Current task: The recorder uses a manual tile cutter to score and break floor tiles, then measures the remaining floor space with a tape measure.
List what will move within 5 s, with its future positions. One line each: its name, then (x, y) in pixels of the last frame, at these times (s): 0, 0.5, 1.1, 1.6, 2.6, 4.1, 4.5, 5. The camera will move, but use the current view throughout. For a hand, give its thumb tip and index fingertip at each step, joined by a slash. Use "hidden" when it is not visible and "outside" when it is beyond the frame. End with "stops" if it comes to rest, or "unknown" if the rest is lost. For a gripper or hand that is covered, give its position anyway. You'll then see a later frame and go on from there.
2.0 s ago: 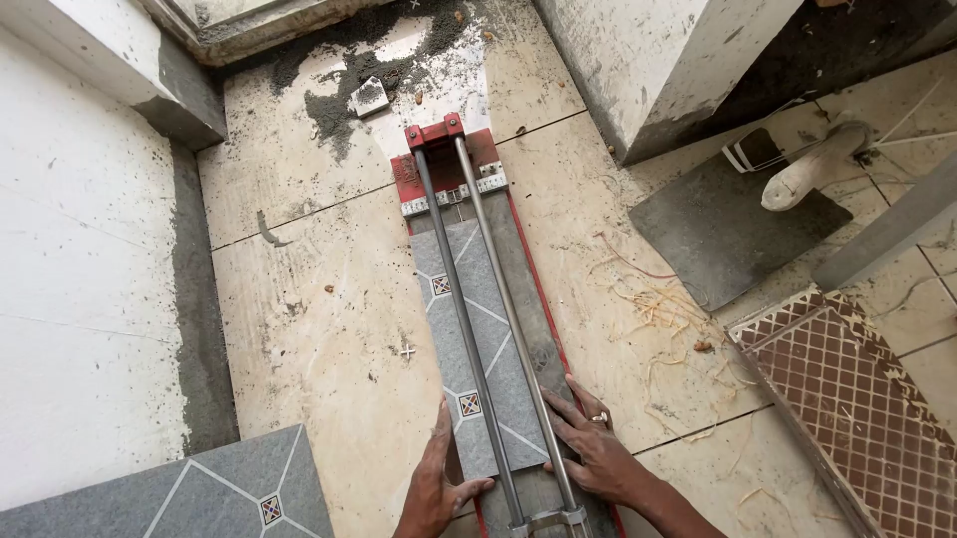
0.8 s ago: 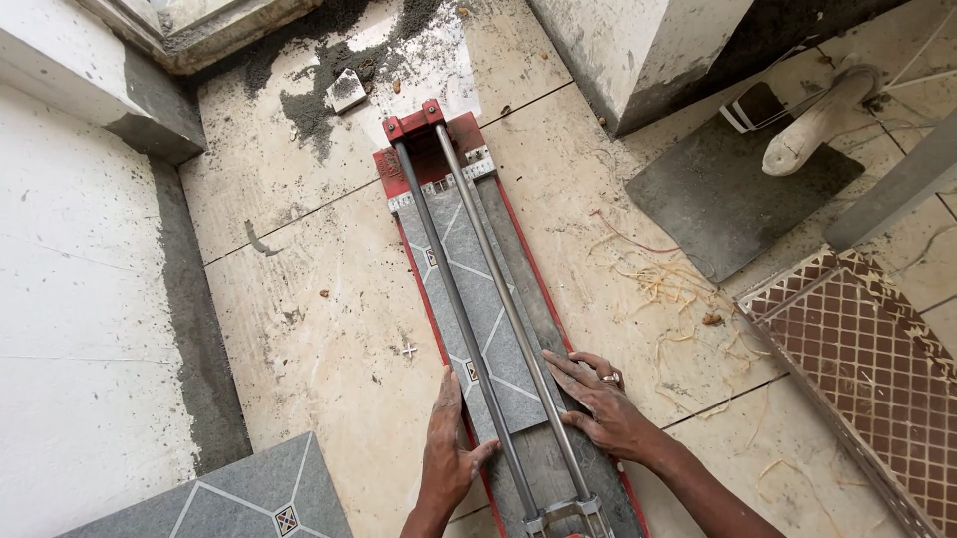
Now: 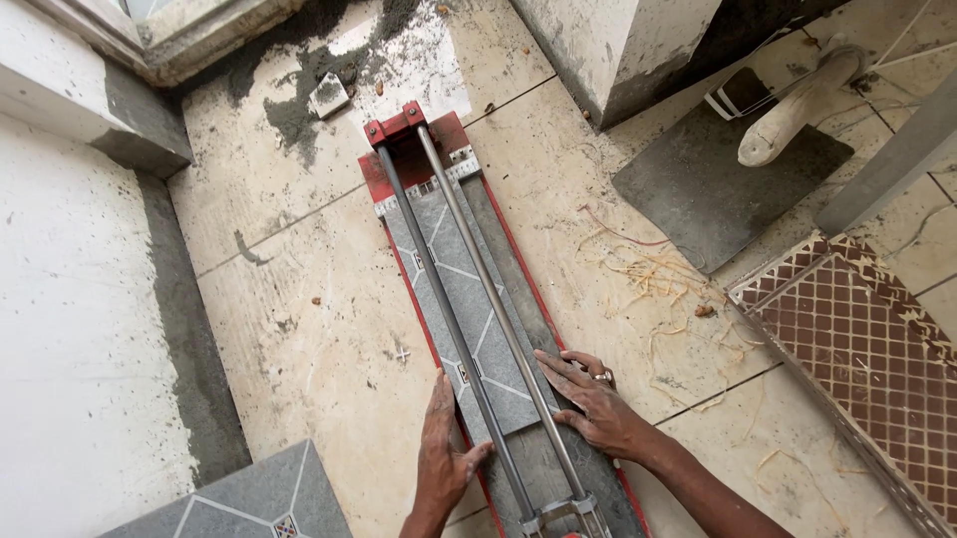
red tile cutter handle with sliding carriage: (571, 535) (571, 535) (571, 535) (571, 535) (571, 535) (559, 484) (507, 380) (410, 181)
left hand: (497, 447)/(448, 375) (496, 445)/(448, 377) (497, 449)/(447, 381) (497, 448)/(447, 380) (498, 450)/(446, 380) (478, 453)/(465, 420) stops
right hand: (554, 423)/(536, 360) (555, 422)/(538, 362) (554, 426)/(538, 364) (554, 425)/(535, 361) (555, 425)/(539, 363) (570, 536)/(592, 512) (526, 417)/(554, 410) (401, 174)/(435, 170)

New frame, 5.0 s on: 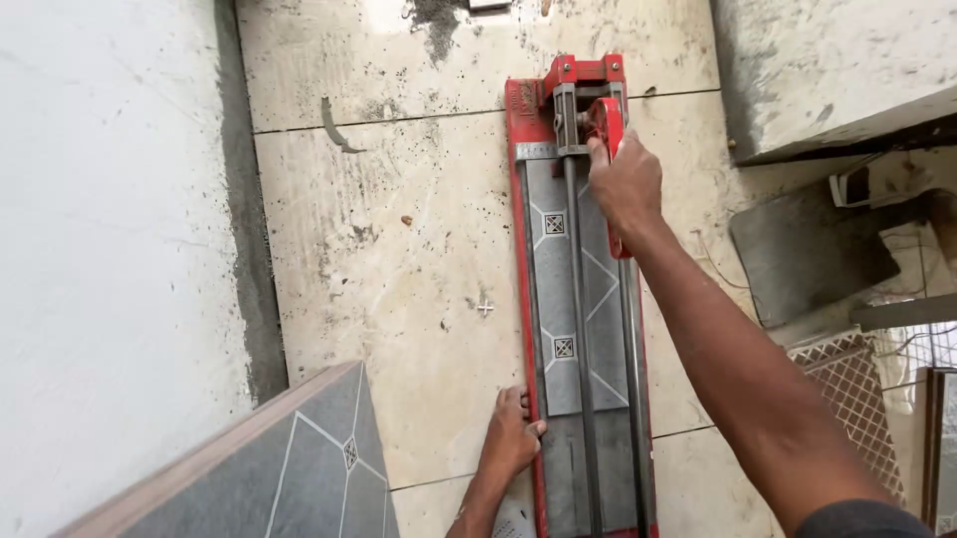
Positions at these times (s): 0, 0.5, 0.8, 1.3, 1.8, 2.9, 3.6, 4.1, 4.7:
grey tile with square motifs: (576, 284) (576, 284) (576, 284) (555, 284) (565, 290) (562, 296) (568, 287) (608, 300) (619, 299)
grey tile strip with white zigzag: hidden hidden (619, 298) (618, 294) (732, 359) (739, 355) stops
red tile cutter handle with sliding carriage: (612, 157) (617, 143) (618, 172) (618, 172) (618, 172) outside outside stops
left hand: (546, 419)/(532, 387) (552, 420)/(539, 390) (583, 419)/(533, 348) (564, 365)/(522, 330) (576, 365)/(537, 338) (531, 345)/(522, 325) (547, 324)/(536, 293) (577, 340)/(572, 309) (598, 336)/(586, 323)
right hand: (591, 140)/(617, 147) (600, 181)/(617, 202) (688, 213)/(654, 213) (601, 340)/(660, 290) (711, 409)/(747, 384) (658, 466)/(671, 419) (665, 293)/(607, 288) (707, 312)/(630, 297) (711, 320)/(640, 297)

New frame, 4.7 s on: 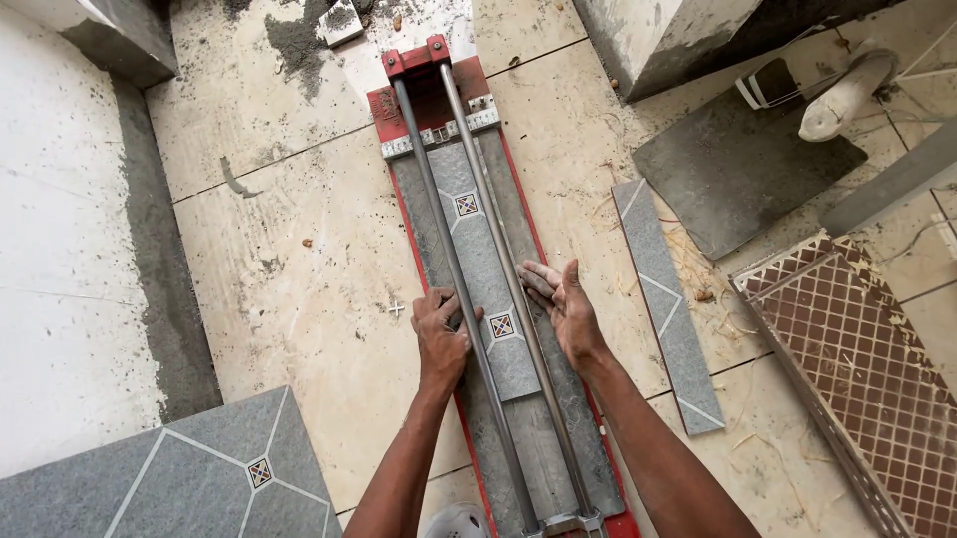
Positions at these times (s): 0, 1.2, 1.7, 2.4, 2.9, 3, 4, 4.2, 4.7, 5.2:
left hand: (481, 311)/(471, 301) (485, 318)/(462, 289) (514, 397)/(474, 345) (508, 396)/(486, 362) (505, 397)/(486, 370) (504, 397)/(489, 374) (467, 360)/(461, 330) (463, 291)/(446, 265) (475, 267)/(454, 247) (474, 267)/(454, 248)
right hand: (574, 265)/(526, 263) (575, 259)/(539, 255) (553, 387)/(541, 328) (550, 383)/(541, 330) (549, 385)/(546, 342) (549, 386)/(545, 342) (542, 309)/(540, 286) (515, 239)/(515, 215) (489, 232)/(496, 203) (491, 228)/(495, 200)

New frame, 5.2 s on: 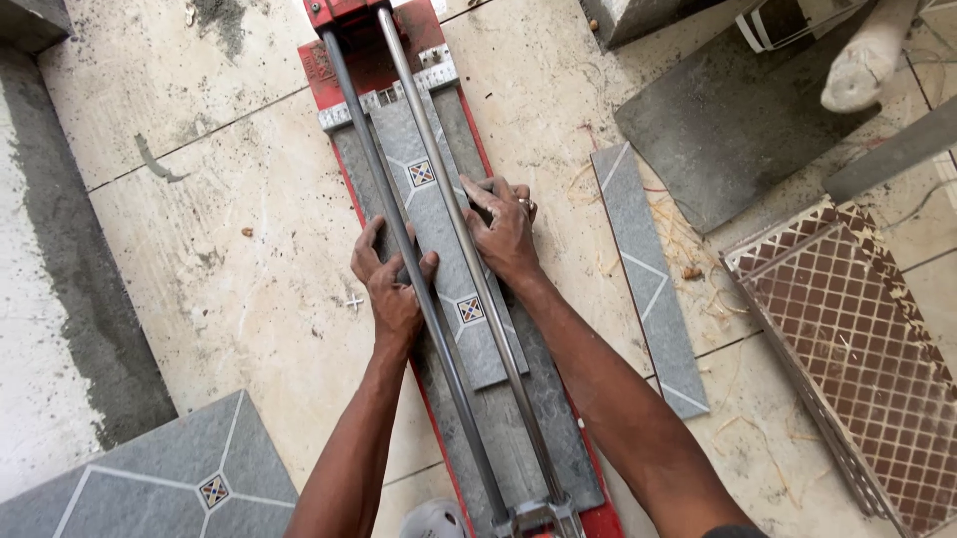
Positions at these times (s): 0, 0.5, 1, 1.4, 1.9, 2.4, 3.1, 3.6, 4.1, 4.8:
red tile cutter handle with sliding carriage: (538, 528) (538, 528) (538, 528) (538, 528) (538, 528) outside (526, 397) (421, 78) (403, 85) (398, 115)
left hand: (438, 260)/(416, 237) (483, 407)/(433, 345) (478, 399)/(463, 376) (480, 397)/(450, 356) (456, 401)/(403, 352) (429, 374)/(419, 356) (429, 384)/(413, 358) (422, 372)/(406, 351) (426, 376)/(407, 355) (469, 392)/(383, 326)
right hand: (458, 212)/(460, 177) (522, 410)/(518, 320) (507, 391)/(514, 328) (516, 387)/(511, 325) (533, 395)/(548, 345) outside (502, 412)/(534, 393) (370, 54)/(406, 46) (388, 134)/(441, 165) (477, 139)/(498, 140)

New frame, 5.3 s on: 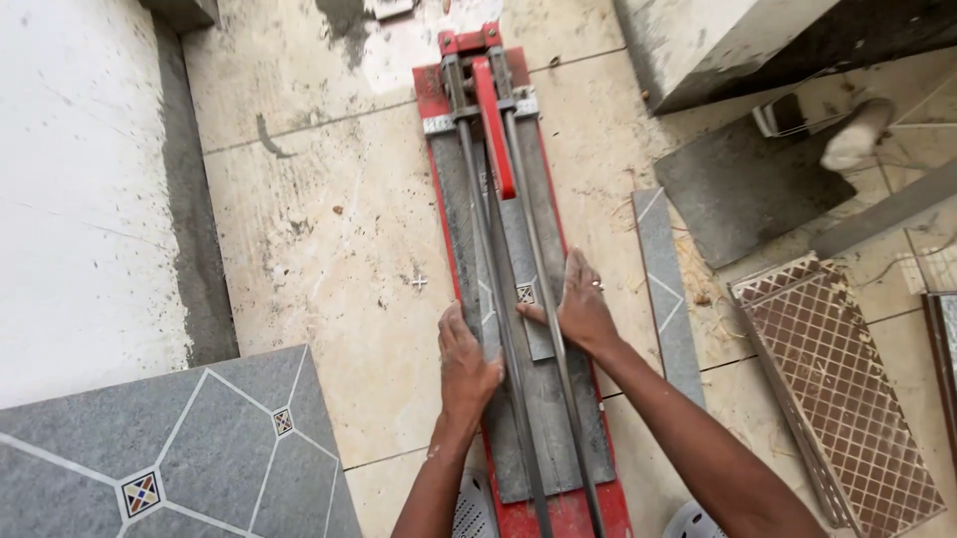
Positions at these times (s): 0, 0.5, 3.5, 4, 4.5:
grey tile with square motifs: (522, 247) (580, 244) hidden hidden outside
grey tile strip with white zigzag: (667, 299) (667, 299) outside hidden hidden
thin grey tile offcut: (487, 276) (410, 314) hidden hidden hidden
left hand: (499, 345)/(454, 301) (425, 409)/(402, 394) unknown
right hand: (520, 312)/(583, 248) (596, 332)/(632, 304) outside unknown

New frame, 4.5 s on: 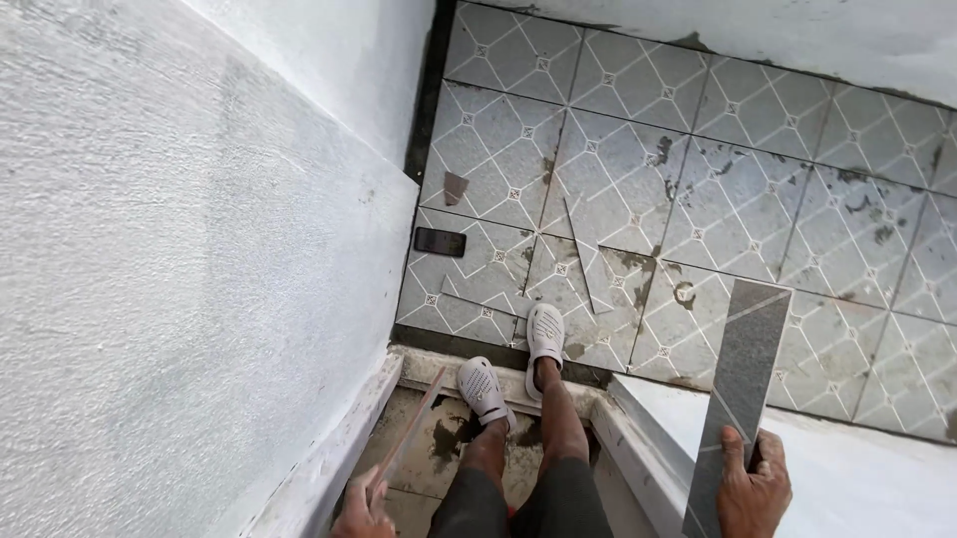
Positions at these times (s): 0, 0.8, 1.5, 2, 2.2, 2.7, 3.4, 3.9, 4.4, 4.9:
grey tile with square motifs: (407, 438) (461, 276) (468, 225) (508, 184) (512, 188) (512, 200) (518, 187) stops
grey tile strip with white zigzag: (737, 407) (795, 315) (640, 34) (506, 31) (470, 71) (459, 102) (481, 89) (463, 87) (433, 96) (429, 100)
left hand: (386, 477)/(379, 460) (429, 332)/(419, 325) (441, 275)/(436, 276) (470, 230)/(474, 232) (473, 238)/(477, 238) (483, 248)/(481, 251) (506, 233)/(494, 235) (449, 127)/(454, 124) (425, 131)/(430, 129) (421, 139)/(432, 129)
right hand: (726, 423)/(734, 434) (766, 338)/(778, 364) (643, 70)/(664, 75) (507, 38)/(511, 56) (469, 66)/(475, 85) (457, 100)/(460, 117) (482, 87)/(485, 97) (484, 46)/(488, 52) (445, 39)/(444, 39) (437, 44)/(438, 37)

